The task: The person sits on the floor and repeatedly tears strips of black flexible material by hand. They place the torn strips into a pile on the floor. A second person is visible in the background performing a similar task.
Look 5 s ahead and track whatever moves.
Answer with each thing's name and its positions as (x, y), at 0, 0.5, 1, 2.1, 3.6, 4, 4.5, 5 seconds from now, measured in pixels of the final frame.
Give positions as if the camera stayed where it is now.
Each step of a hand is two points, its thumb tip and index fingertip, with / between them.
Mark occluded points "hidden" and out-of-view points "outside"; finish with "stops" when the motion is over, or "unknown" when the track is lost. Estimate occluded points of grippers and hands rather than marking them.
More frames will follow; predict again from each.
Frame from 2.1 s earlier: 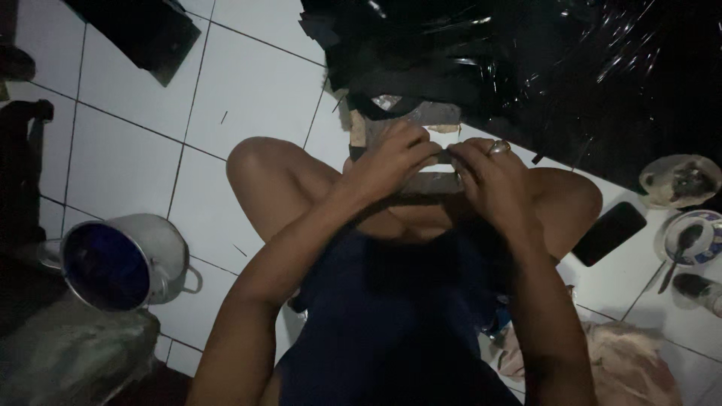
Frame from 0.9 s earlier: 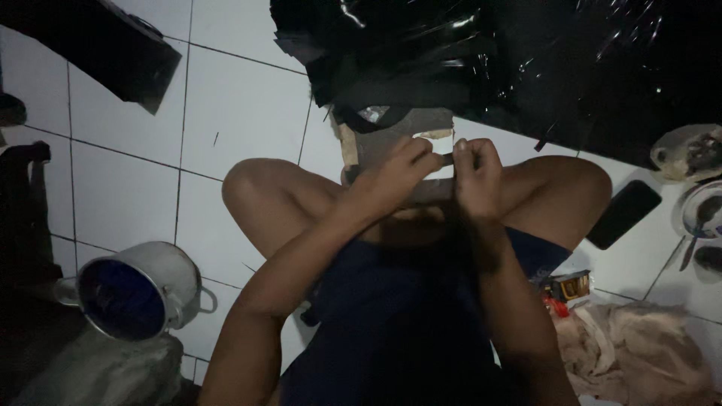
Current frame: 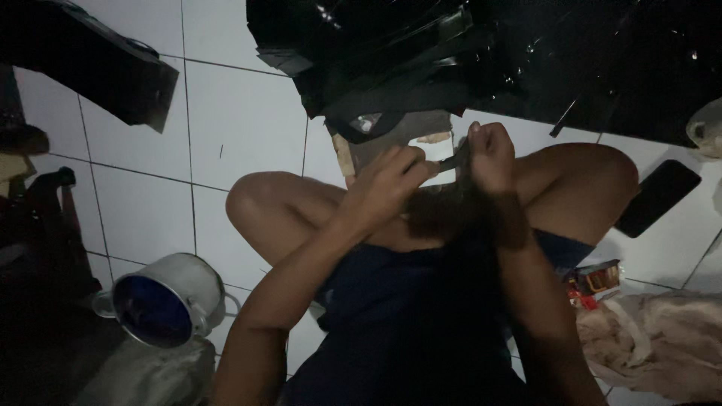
black flexible strip: (449, 164) (451, 167) (455, 160) (506, 145) (326, 174) (328, 171) (338, 185) (434, 161)
left hand: (418, 179)/(433, 168) (422, 181)/(438, 170) (423, 178)/(445, 166) (446, 182)/(449, 166) (413, 178)/(418, 165) (409, 185)/(420, 167) (411, 193)/(435, 160) (406, 183)/(420, 170)
right hand: (475, 126)/(473, 138) (477, 120)/(475, 131) (477, 118)/(477, 128) (696, 118)/(684, 128) (434, 174)/(428, 162) (449, 181)/(428, 164) (449, 147)/(449, 149) (455, 139)/(453, 154)

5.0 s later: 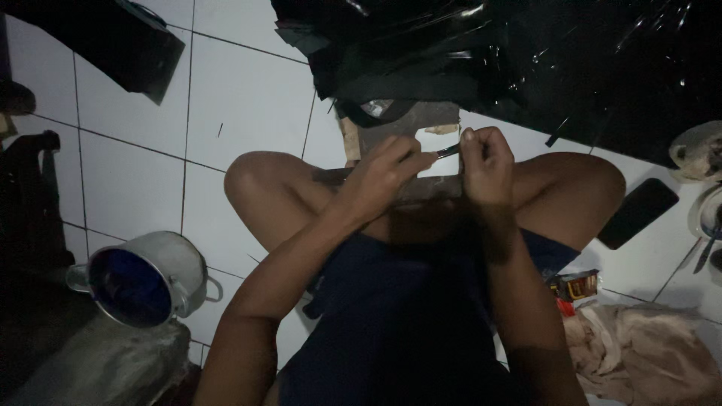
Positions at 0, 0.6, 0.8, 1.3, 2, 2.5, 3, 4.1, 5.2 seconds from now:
black flexible strip: (447, 151) (451, 153) (454, 153) (459, 150) (465, 144) (467, 140) (493, 136) hidden hidden
left hand: (418, 170)/(435, 157) (425, 168)/(441, 156) (426, 165)/(445, 156) (428, 167)/(445, 156) (436, 179)/(454, 153) (433, 167)/(460, 150) (443, 171)/(464, 152) (393, 70)/(385, 34) (392, 186)/(404, 167)
right hand: (468, 131)/(465, 147) (471, 126)/(467, 139) (473, 124)/(472, 139) (480, 110)/(477, 122) (486, 113)/(483, 122) (493, 107)/(487, 115) (618, 96)/(621, 93) (522, 100)/(531, 83) (458, 164)/(458, 145)

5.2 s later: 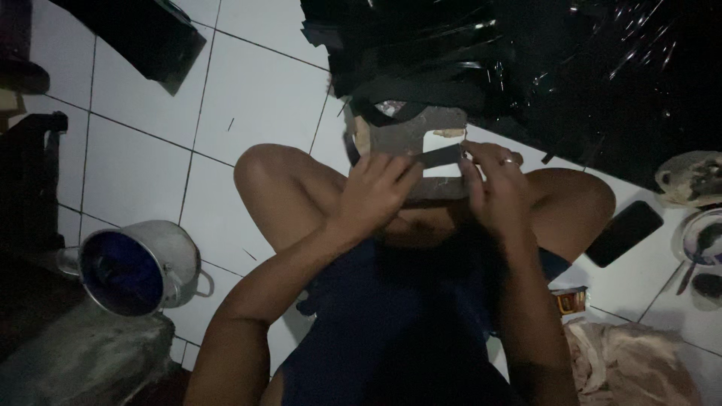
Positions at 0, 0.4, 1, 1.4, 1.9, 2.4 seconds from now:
black flexible strip: (435, 157) (434, 162) (446, 162) (446, 161) (447, 164) (456, 165)
left hand: (403, 183)/(417, 165) (401, 189)/(417, 167) (433, 175)/(439, 150) (436, 169)/(443, 152) (437, 172)/(441, 164) (436, 174)/(448, 167)
right hand: (468, 166)/(469, 148) (459, 165)/(454, 144) (461, 169)/(457, 146) (459, 166)/(456, 148) (469, 179)/(456, 158) (482, 165)/(477, 152)

